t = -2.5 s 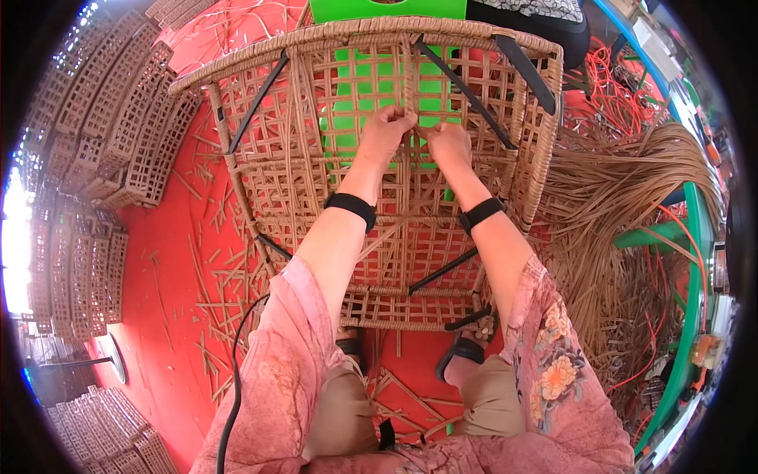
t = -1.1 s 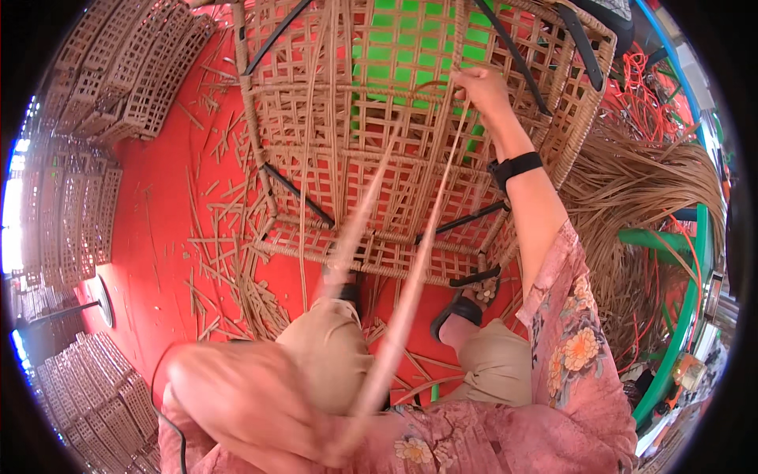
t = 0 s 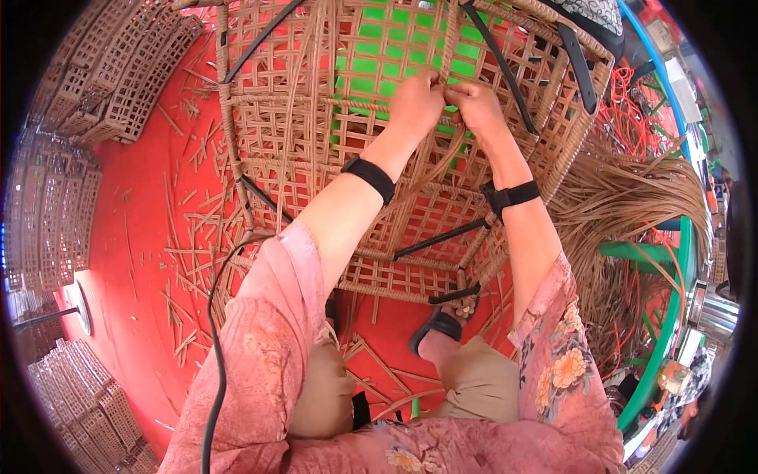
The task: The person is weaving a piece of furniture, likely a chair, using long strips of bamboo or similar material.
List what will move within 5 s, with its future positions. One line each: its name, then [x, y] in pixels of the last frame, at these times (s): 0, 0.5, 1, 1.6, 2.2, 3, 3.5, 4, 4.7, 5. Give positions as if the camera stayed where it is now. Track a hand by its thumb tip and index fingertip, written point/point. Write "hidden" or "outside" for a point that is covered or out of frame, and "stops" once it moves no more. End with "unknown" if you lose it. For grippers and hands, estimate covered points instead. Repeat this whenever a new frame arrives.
long tan weaving strip: [441, 164] [448, 172] [444, 170] [454, 163] [444, 165] [454, 177] stops
left hand: [441, 87]/[433, 79] [437, 97]/[427, 90] [444, 96]/[436, 93] [447, 85]/[440, 91] [433, 97]/[428, 89] [432, 98]/[424, 92] [428, 145]/[423, 142] [432, 143]/[424, 137] [431, 137]/[424, 134] [424, 137]/[421, 129]
right hand: [445, 91]/[444, 92] [451, 97]/[449, 103] [454, 95]/[457, 106] [458, 88]/[464, 83] [433, 80]/[443, 71] [440, 84]/[443, 80] stops

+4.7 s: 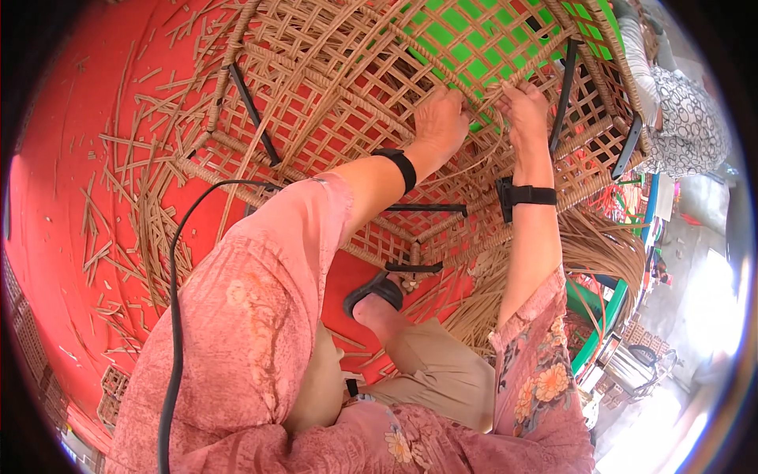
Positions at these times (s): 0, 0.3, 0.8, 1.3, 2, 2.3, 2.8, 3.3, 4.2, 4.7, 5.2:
long tan weaving strip: [471, 166] [468, 166] [466, 170] [472, 161] [467, 140] [471, 152] [490, 64] [426, 134] [441, 174] [450, 154] [494, 107]
left hand: [463, 114]/[457, 108] [457, 111]/[458, 102] [452, 104]/[450, 97] [487, 85]/[494, 74] [492, 72]/[479, 64] [511, 87]/[485, 84] [488, 58]/[478, 75] [79, 152]/[69, 161] [500, 78]/[490, 75] [503, 75]/[498, 70] [490, 164]/[471, 154]
right hand: [504, 80]/[501, 78] [501, 77]/[501, 78] [504, 78]/[504, 77] [504, 80]/[501, 79] [491, 88]/[495, 80] [512, 82]/[508, 79] [505, 80]/[506, 88] [492, 77]/[493, 77] [504, 91]/[499, 90] [502, 96]/[518, 82] [488, 83]/[494, 80]

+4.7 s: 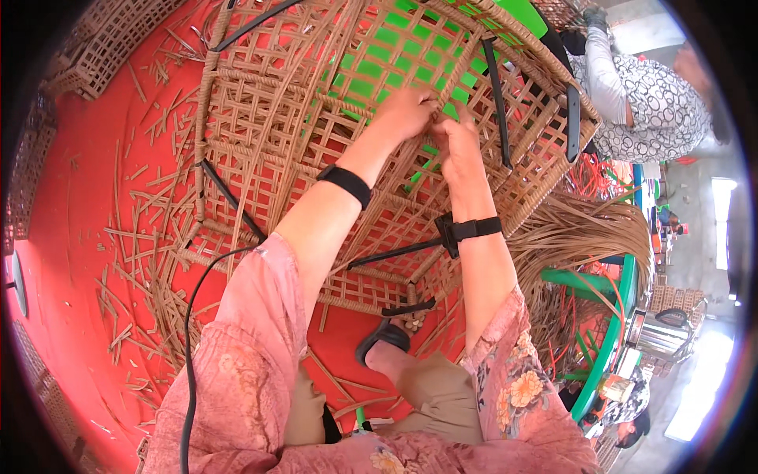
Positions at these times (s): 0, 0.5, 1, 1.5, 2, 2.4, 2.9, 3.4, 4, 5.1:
long tan weaving strip: [409, 196] [430, 140] [441, 207] [358, 232] [422, 182] [432, 173] [414, 178] [392, 194] [369, 216] [382, 246]
left hand: [434, 105]/[431, 102] [434, 197]/[415, 193] [472, 399]/[442, 349] [496, 408]/[477, 415] [430, 124]/[420, 113] [433, 121]/[420, 112] [435, 120]/[423, 116] [416, 125]/[423, 114] [304, 184]/[303, 181] [400, 152]/[395, 140]
right hand: [439, 126]/[455, 104] [422, 118]/[431, 112] [430, 120]/[444, 112] [429, 122]/[437, 117] [437, 129]/[436, 116] [440, 129]/[436, 118] [445, 128]/[460, 104] [429, 127]/[447, 113] [426, 122]/[448, 112] [423, 127]/[443, 110]

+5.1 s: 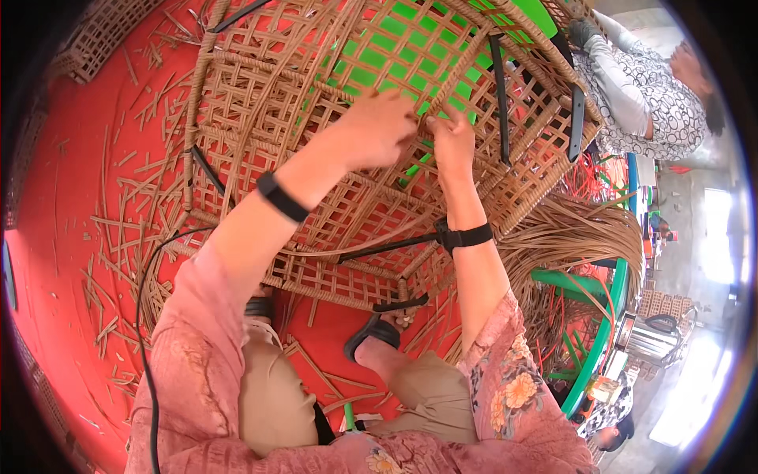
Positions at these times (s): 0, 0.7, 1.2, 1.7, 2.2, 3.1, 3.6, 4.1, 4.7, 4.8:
long tan weaving strip: [379, 241] [456, 215] [453, 193] [386, 125] [428, 125] [429, 126] [428, 129] [426, 138] [392, 242] [393, 169]
left hand: [402, 144]/[398, 132] [416, 437]/[413, 423] [416, 136]/[417, 116] [313, 115]/[321, 111] [427, 118]/[425, 105] [431, 117]/[427, 108] [416, 112]/[428, 105] [410, 121]/[409, 113] [399, 166]/[387, 157] [372, 217]/[354, 205]
right hand: [427, 120]/[448, 105] [433, 125]/[442, 119] [433, 129]/[436, 117] [436, 130]/[439, 117] [433, 129]/[435, 117] [440, 130]/[463, 98] [438, 128]/[466, 92] [440, 125]/[463, 97] [438, 135]/[438, 129] [414, 140]/[410, 143]

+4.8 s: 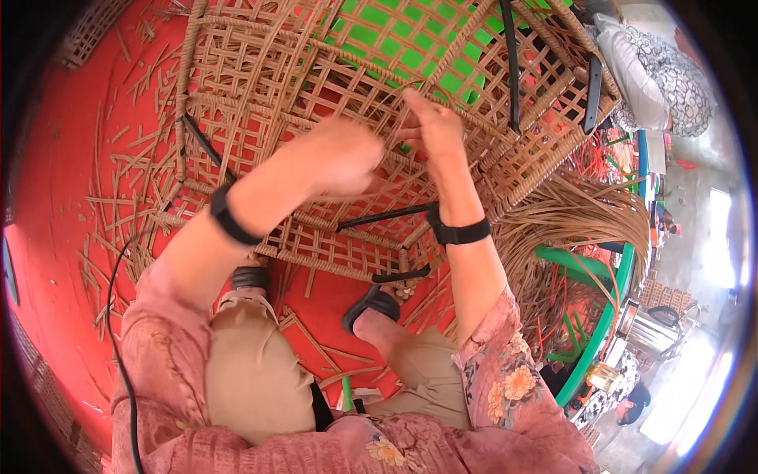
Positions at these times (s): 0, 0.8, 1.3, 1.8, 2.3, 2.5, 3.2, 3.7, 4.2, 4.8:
long tan weaving strip: [397, 130] [373, 202] [373, 220] [385, 214] [378, 210] [373, 211] [373, 218] [372, 216] [404, 215] [406, 222]
left hand: [373, 181]/[354, 167] [182, 251]/[182, 238] [416, 86]/[404, 75] [418, 97]/[402, 88] [419, 97]/[403, 91] [418, 99]/[404, 98] [397, 98]/[387, 104] [401, 98]/[396, 101] [406, 104]/[389, 105] [413, 86]/[398, 95]
right hand: [420, 101]/[416, 104] [409, 119]/[395, 115] [412, 124]/[395, 118] [419, 128]/[405, 122] [412, 116]/[406, 128] [404, 108]/[400, 126] [396, 105]/[395, 125] [402, 112]/[397, 128] [425, 104]/[428, 116] [421, 104]/[426, 114]

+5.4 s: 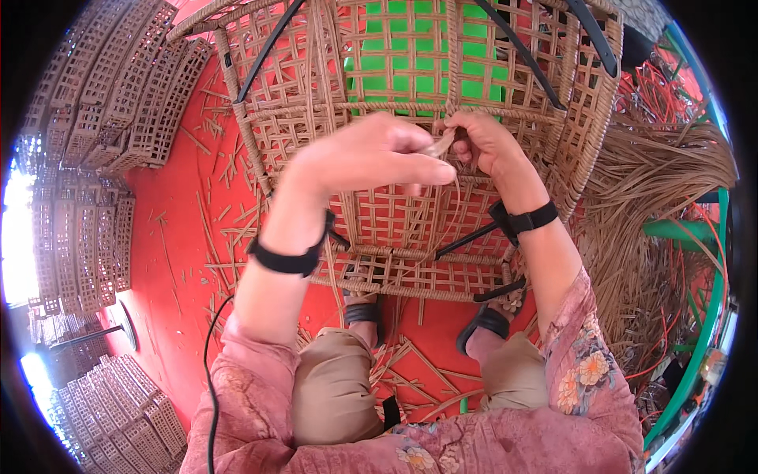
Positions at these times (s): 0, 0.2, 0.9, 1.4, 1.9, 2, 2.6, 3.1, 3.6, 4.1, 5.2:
long tan weaving strip: [448, 148] [385, 180] [412, 237] [447, 220] [450, 215] [453, 208] [460, 220] [460, 209] [473, 180] [459, 187] [454, 208]
left hand: [445, 171]/[422, 183] [282, 262]/[269, 260] [380, 160]/[381, 155] [451, 128]/[451, 128] [456, 124]/[459, 125] [460, 123]/[463, 124] [456, 121]/[461, 123] [442, 128]/[432, 127] [491, 267]/[463, 242] [423, 273]/[398, 236] [459, 127]/[456, 132]
right hand: [450, 118]/[451, 126] [455, 123]/[453, 131] [468, 126]/[466, 131] [464, 128]/[471, 135] [468, 127]/[468, 142] [465, 127]/[463, 142] [466, 135]/[472, 114] [466, 132]/[464, 116] [450, 129]/[460, 121] [458, 127]/[461, 121] [465, 133]/[460, 125]

